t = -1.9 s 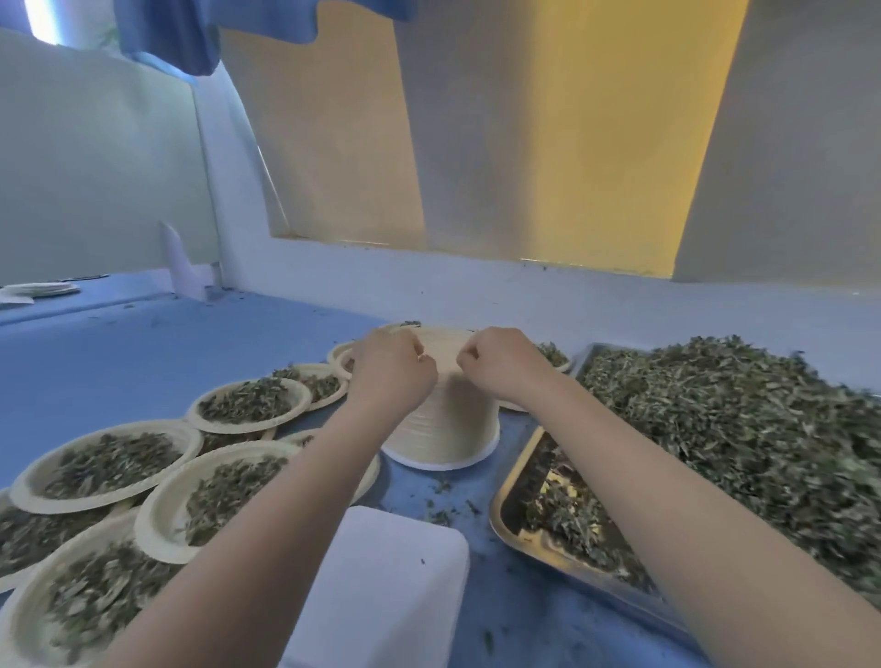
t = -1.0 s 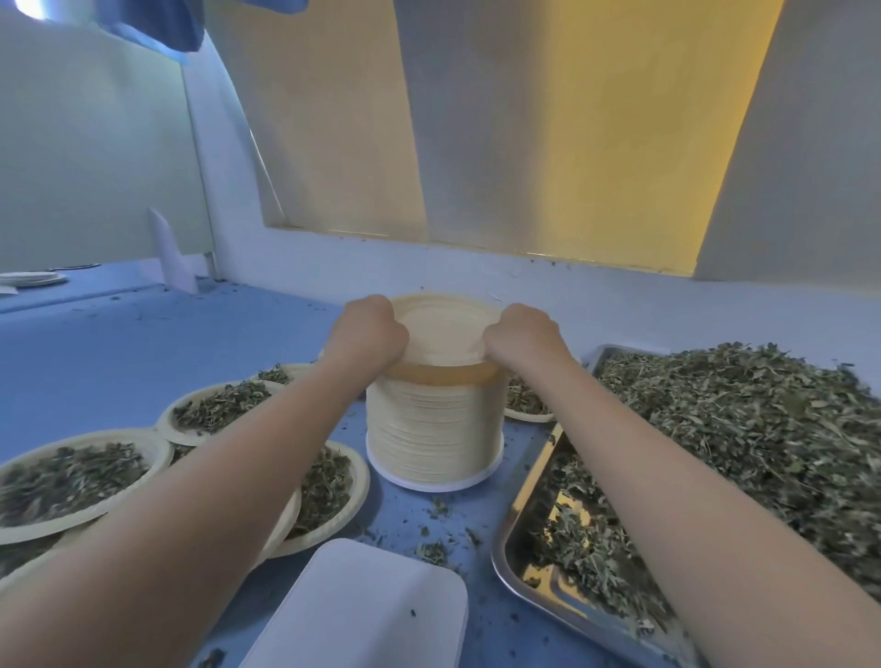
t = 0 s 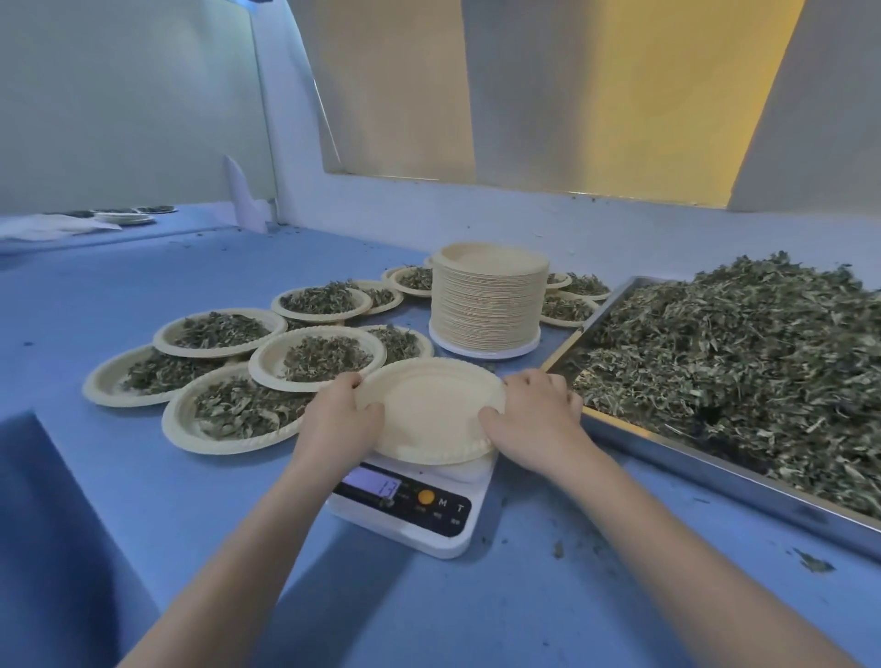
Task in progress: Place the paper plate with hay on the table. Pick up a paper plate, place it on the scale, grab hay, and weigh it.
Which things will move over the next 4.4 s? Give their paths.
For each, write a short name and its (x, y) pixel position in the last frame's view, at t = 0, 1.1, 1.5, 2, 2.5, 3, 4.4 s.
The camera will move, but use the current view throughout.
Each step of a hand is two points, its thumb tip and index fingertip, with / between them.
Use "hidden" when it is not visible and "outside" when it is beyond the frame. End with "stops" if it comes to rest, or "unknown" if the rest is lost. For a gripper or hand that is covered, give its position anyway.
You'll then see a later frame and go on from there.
left hand: (370, 399)/(360, 368) (338, 394)/(338, 392) (361, 399)/(344, 380) (346, 398)/(335, 388) (354, 390)/(340, 375) (598, 378)/(595, 354) (595, 358)/(597, 326)
right hand: (486, 405)/(504, 395) (476, 367)/(494, 363) (451, 500)/(471, 365) (452, 516)/(447, 364) (449, 515)/(436, 353) (579, 450)/(583, 343) (598, 369)/(592, 345)

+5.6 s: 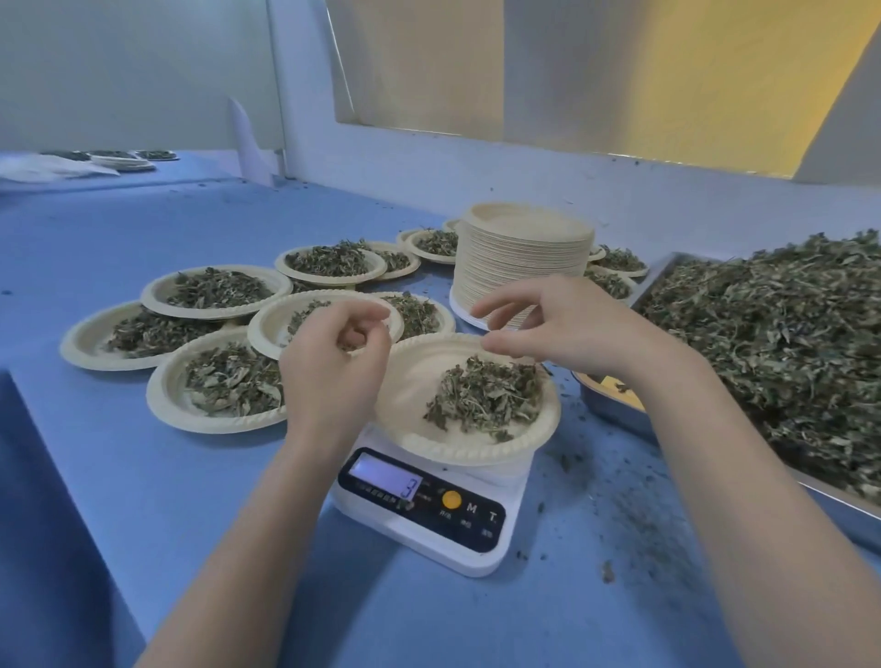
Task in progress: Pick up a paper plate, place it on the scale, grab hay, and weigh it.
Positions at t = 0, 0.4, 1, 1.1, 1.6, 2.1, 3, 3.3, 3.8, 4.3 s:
handful of dried hay: hidden hidden (708, 356) (701, 361) (684, 370) (684, 379) (682, 265) (517, 277) (453, 385) (453, 385)
left hand: (373, 325)/(393, 312) (386, 333)/(404, 317) (684, 387)/(670, 370) (668, 391)/(653, 374) (658, 410)/(627, 358) (677, 422)/(678, 352) (648, 308)/(651, 293) (504, 321)/(512, 296) (390, 310)/(426, 281) (367, 335)/(390, 310)
right hand: (475, 340)/(462, 314) (467, 353)/(454, 331) (712, 394)/(700, 335) (714, 392)/(708, 324) (701, 375)/(666, 338) (679, 432)/(680, 381) (666, 291)/(660, 258) (520, 300)/(505, 274) (474, 330)/(458, 299) (460, 332)/(451, 316)

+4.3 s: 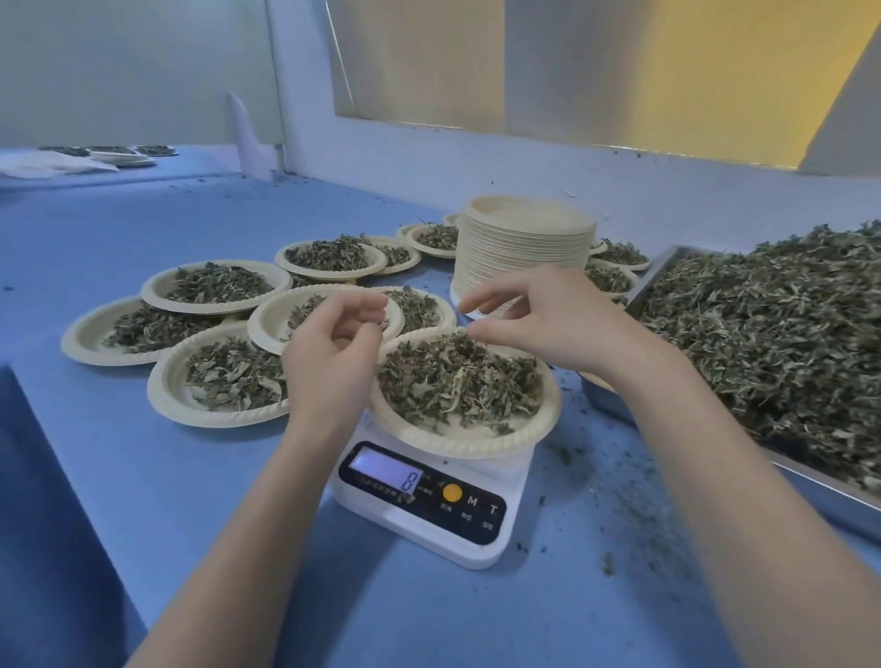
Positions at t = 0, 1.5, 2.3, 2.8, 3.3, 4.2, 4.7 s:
small clump of dried hay: hidden (430, 321) (467, 333) (481, 323) (483, 323) (534, 319) (669, 290)
left hand: (367, 329)/(390, 303) (362, 342)/(374, 313) (370, 347)/(385, 320) (374, 346)/(395, 323) (374, 346)/(395, 324) (504, 301)/(512, 291) (675, 292)/(669, 281)
right hand: (460, 326)/(451, 309) (420, 294)/(430, 293) (428, 289)/(436, 306) (426, 283)/(440, 291) (438, 270)/(435, 285) (492, 249)/(506, 277) (653, 231)/(650, 257)

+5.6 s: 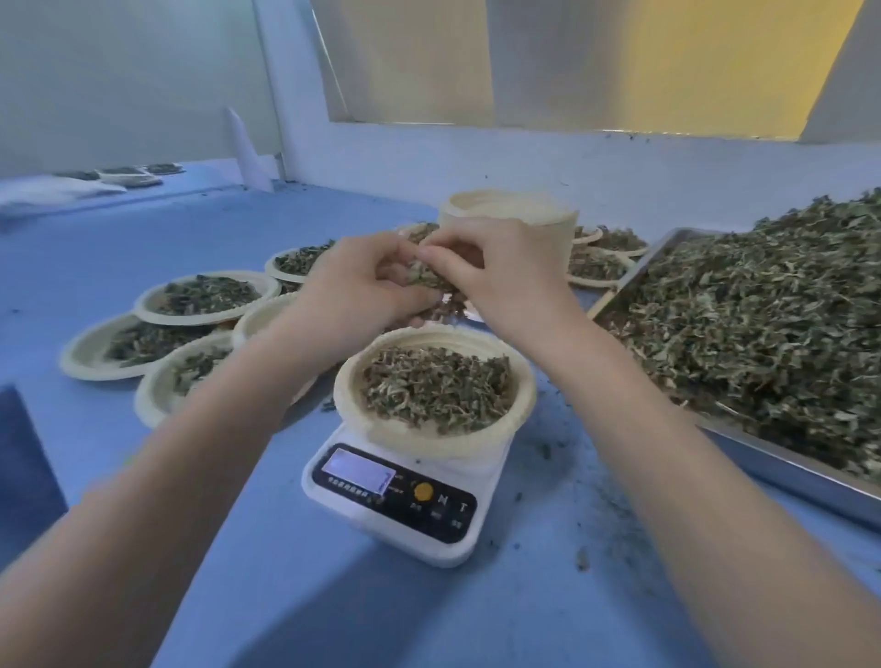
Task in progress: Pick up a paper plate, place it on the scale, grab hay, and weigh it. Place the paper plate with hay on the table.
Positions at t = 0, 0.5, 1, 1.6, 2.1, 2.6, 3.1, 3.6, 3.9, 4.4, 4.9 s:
beige paper plate: (435, 390) (435, 390) (435, 390) (434, 388) (421, 360) (245, 271) (273, 282) (263, 276) stops
beige paper plate: (509, 208) (509, 208) (509, 208) (509, 208) (509, 208) (509, 208) (509, 208) (509, 208) (509, 208) (506, 206) (512, 189)
small clump of dried hay: (435, 284) (486, 276) (613, 333) hidden hidden hidden hidden hidden hidden hidden hidden
left hand: (441, 295)/(436, 274) (488, 282)/(480, 273) (614, 335)/(615, 305) (346, 343)/(348, 327) (332, 332)/(338, 325) (162, 264)/(177, 273) (216, 279)/(206, 281) (297, 224)/(308, 223) (448, 177)/(456, 186) (450, 217)/(439, 199) (453, 194)/(444, 188)
right hand: (418, 246)/(413, 254) (474, 244)/(463, 247) (611, 302)/(586, 301) (496, 464)/(456, 312) (480, 441)/(456, 289) (304, 302)/(311, 224) (341, 278)/(322, 250) (348, 225)/(322, 194) (479, 177)/(452, 173) (564, 221)/(576, 209) (575, 187)/(571, 180)

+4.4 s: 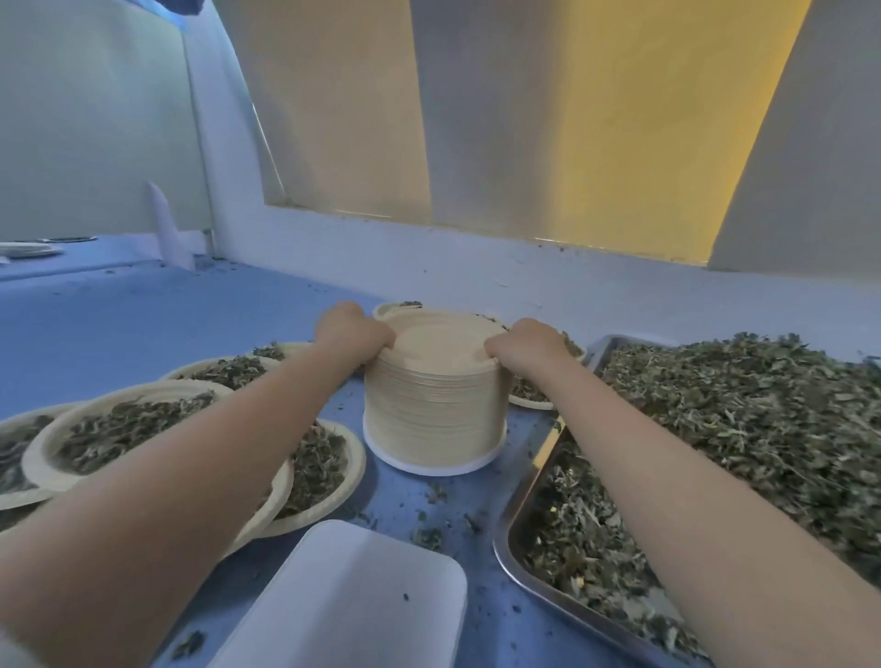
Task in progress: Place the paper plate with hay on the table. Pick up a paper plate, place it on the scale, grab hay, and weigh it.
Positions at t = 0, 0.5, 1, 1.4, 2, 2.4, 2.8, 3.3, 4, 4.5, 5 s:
beige paper plate: (438, 340) (444, 321) (448, 274) (448, 304) (444, 320) (357, 569) (338, 609) (335, 623) (324, 642) stops
left hand: (375, 346)/(361, 331) (379, 323)/(368, 318) (363, 271)/(359, 250) (383, 307)/(386, 296) (355, 324)/(360, 295) (253, 574)/(279, 533) (226, 591)/(224, 526) (153, 620)/(196, 627) (504, 617)/(506, 575) (655, 571)/(608, 507) (639, 580)/(600, 454)
right hand: (501, 354)/(514, 347) (511, 320)/(507, 308) (536, 271)/(538, 276) (523, 299)/(513, 304) (542, 318)/(542, 294) (460, 546)/(453, 529) (428, 539)/(441, 514) (430, 528)/(442, 514) (475, 533)/(482, 499) (682, 579)/(667, 480) (665, 576)/(636, 486)

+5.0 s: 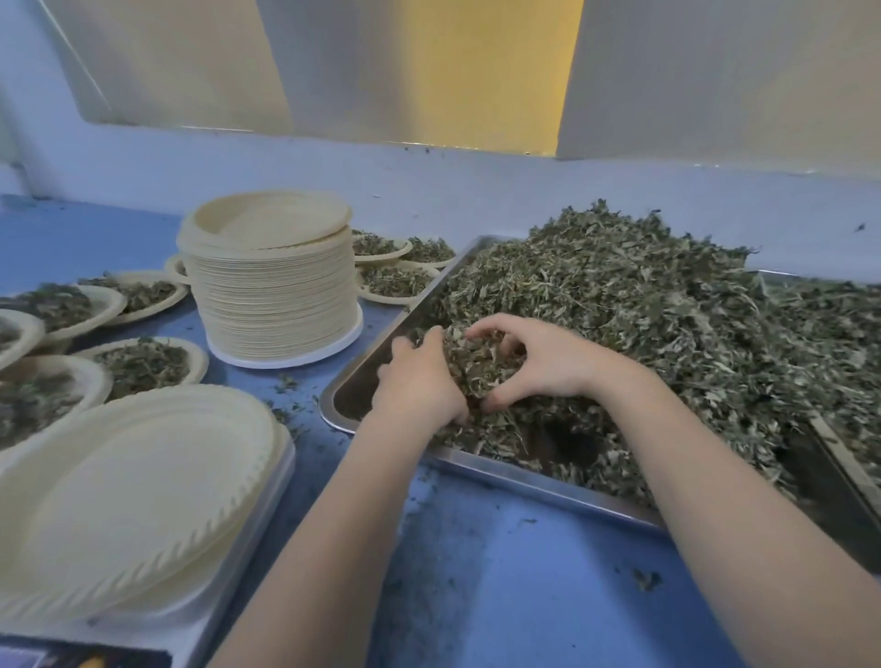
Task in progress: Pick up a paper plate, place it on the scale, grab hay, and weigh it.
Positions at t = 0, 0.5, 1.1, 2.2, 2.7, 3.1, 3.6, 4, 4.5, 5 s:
handful of dried hay: (478, 366) (474, 351) (500, 327) (133, 484) stops
small clump of dried hay: hidden hidden hidden hidden hidden hidden hidden hidden (443, 332) (165, 320)
left hand: (466, 417)/(437, 324) (475, 396)/(457, 312) (496, 363)/(485, 307) (30, 424)/(77, 374) outside outside (284, 351)/(294, 315) (421, 392)/(410, 356) (440, 363)/(425, 331) (184, 353)/(168, 304)
right hand: (478, 405)/(457, 339) (468, 370)/(456, 335) (477, 310)/(484, 301) (9, 409)/(52, 356) (66, 412)/(79, 389) (74, 447)/(90, 415) (281, 365)/(230, 356) (434, 394)/(409, 369) (430, 344)/(414, 343) (167, 334)/(144, 320)

